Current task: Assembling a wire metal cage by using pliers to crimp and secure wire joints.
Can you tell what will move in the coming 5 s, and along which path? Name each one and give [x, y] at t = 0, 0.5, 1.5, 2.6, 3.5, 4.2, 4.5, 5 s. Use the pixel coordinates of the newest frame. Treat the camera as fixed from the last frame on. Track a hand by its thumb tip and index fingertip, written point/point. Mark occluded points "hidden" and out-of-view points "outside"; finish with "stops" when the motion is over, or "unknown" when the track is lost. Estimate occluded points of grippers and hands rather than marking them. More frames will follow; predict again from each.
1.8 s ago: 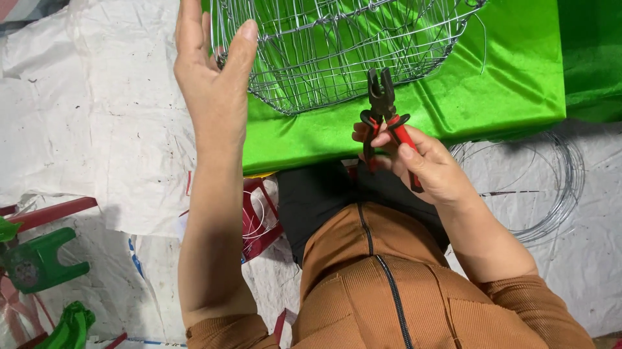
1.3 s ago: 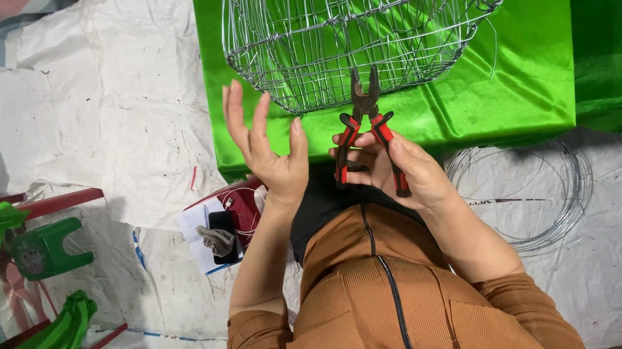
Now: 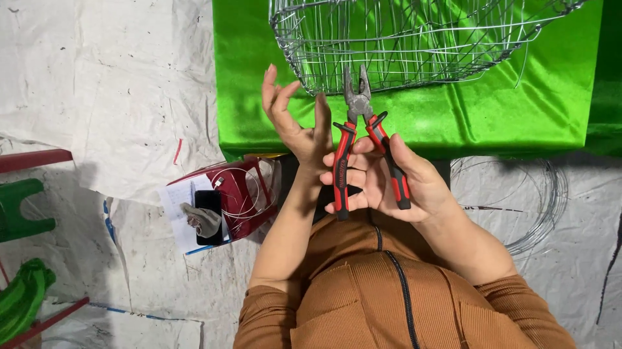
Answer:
red and black pliers: [362, 126] [335, 128] [407, 89] [398, 88] [423, 131] [474, 127] [516, 126] [580, 136]
wire cage: [403, 37] [396, 48] [378, 43] [388, 33] [402, 17] stops
left hand: [320, 94]/[298, 85] [307, 87]/[284, 62] [309, 87]/[283, 68] [306, 90]/[282, 70] [298, 94]/[271, 73] [387, 29]/outside [388, 32]/outside [540, 116]/[546, 110]
right hand: [395, 138]/[356, 151] [363, 131]/[332, 150] [432, 115]/[393, 120] [426, 112]/[387, 124] [452, 149]/[413, 165] [480, 146]/[457, 146] [531, 142]/[497, 141] [596, 152]/[563, 146]

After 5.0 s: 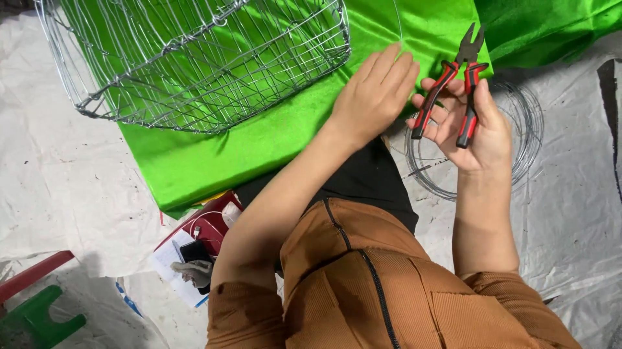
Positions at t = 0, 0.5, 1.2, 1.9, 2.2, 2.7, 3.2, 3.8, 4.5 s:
red and black pliers: [462, 73] [477, 64] [386, 118] [325, 97] [337, 93] [348, 78] [348, 74] [365, 79] [368, 79]
wire cage: [199, 53] [199, 53] [199, 53] outside outside outside outside outside outside
short curved wire piece: [398, 21] outside [398, 12] stops
left hand: [409, 72]/[414, 64] [391, 31]/[395, 28] [360, 104]/[369, 85] [311, 90]/[299, 64] [311, 78]/[311, 65] [313, 74]/[310, 79] [315, 80]/[305, 68] [315, 76]/[311, 73] [314, 84]/[318, 87]
right hand: [482, 83]/[452, 88] [497, 82]/[465, 84] [433, 150]/[385, 156] [351, 113]/[333, 123] [358, 108]/[345, 123] [366, 92]/[356, 115] [362, 82]/[358, 110] [379, 80]/[377, 113] [380, 82]/[355, 113]

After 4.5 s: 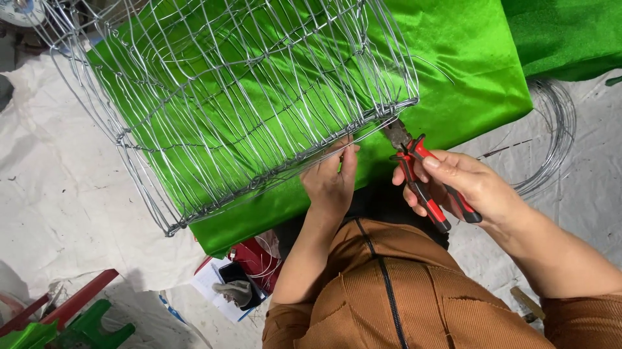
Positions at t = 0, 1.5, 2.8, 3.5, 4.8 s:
red and black pliers: [410, 155] [402, 155] [397, 162] stops
right hand: [424, 162]/[396, 184] [420, 156]/[416, 182] [427, 169]/[425, 195] [418, 161]/[419, 188] [415, 168]/[421, 194]

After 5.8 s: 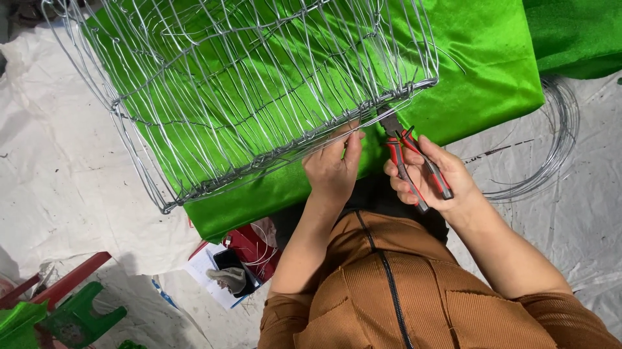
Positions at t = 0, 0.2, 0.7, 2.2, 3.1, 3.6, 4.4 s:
red and black pliers: [401, 142] [401, 141] [406, 156] [392, 166] [396, 171] [374, 189] [343, 182]
wire cage: [251, 82] [251, 82] [245, 79] [244, 105] [248, 139] [258, 185] [258, 185]
left hand: [354, 128]/[357, 125] [354, 128]/[356, 123] [353, 128]/[355, 127] [351, 139]/[347, 130] [351, 131]/[344, 120] [347, 168]/[334, 152] [307, 171]/[300, 149]
right hand: [424, 139]/[421, 163] [424, 138]/[421, 163] [427, 158]/[428, 184] [407, 175]/[404, 195] [406, 181]/[379, 184] [392, 195]/[393, 215] [360, 181]/[366, 202]

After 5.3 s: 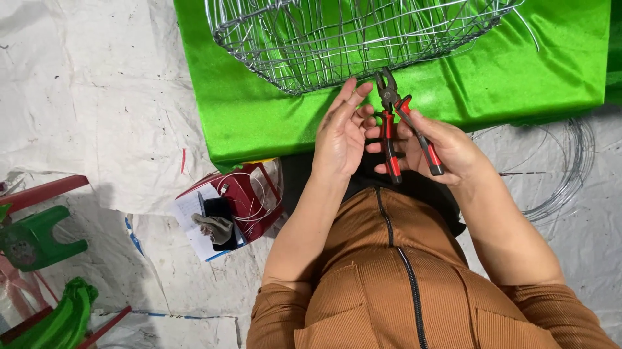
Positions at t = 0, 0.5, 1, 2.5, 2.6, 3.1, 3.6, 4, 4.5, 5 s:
red and black pliers: [395, 114] [398, 109] [399, 111] [379, 124] [378, 124] [374, 123] [368, 118] [377, 109] [381, 122] [376, 117]
wire cage: [355, 37] [360, 20] [367, 18] [363, 34] [363, 36] [359, 35] outside outside [384, 13] [382, 33]
left hand: [353, 99]/[351, 78] [356, 92]/[352, 67] [352, 88]/[348, 68] [310, 97]/[298, 79] [312, 99]/[297, 82] [326, 87]/[322, 76] [335, 71]/[348, 71] [337, 76]/[353, 80] [341, 88]/[353, 75] [339, 99]/[349, 86]
right hand: [413, 111]/[409, 138] [406, 105]/[394, 128] [409, 116]/[401, 138] [390, 136]/[379, 152] [389, 135]/[379, 152] [388, 139]/[363, 141] [379, 132]/[364, 150] [393, 125]/[376, 145] [395, 138]/[400, 159] [380, 131]/[382, 152]

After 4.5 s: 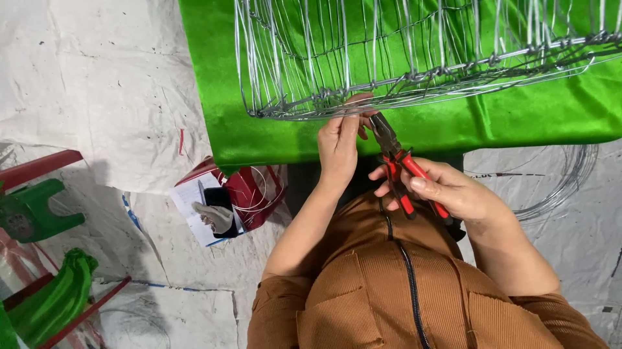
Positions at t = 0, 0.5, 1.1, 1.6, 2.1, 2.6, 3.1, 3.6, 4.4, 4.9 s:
red and black pliers: [396, 158] [391, 153] [387, 150] [387, 150] [376, 161] [365, 166] [365, 166] [363, 169] [369, 174] [368, 176]
wire cage: [413, 50] [407, 61] [405, 61] [405, 61] [404, 63] [400, 66] [400, 66] [398, 66] [386, 70] [367, 70]
left hand: [355, 110]/[368, 95] [351, 115]/[362, 101] [359, 116]/[361, 101] [361, 115]/[358, 100] [342, 136]/[340, 122] [317, 126]/[314, 114] [320, 127]/[314, 114] [319, 127]/[315, 113] [320, 126]/[311, 115] [306, 114]/[299, 111]
right hand: [409, 180]/[411, 197] [394, 171]/[394, 188] [399, 165]/[396, 185] [402, 163]/[400, 183] [388, 176]/[388, 195] [375, 179]/[376, 197] [374, 179]/[376, 197] [371, 180]/[374, 199] [379, 187]/[381, 205] [378, 190]/[377, 208]

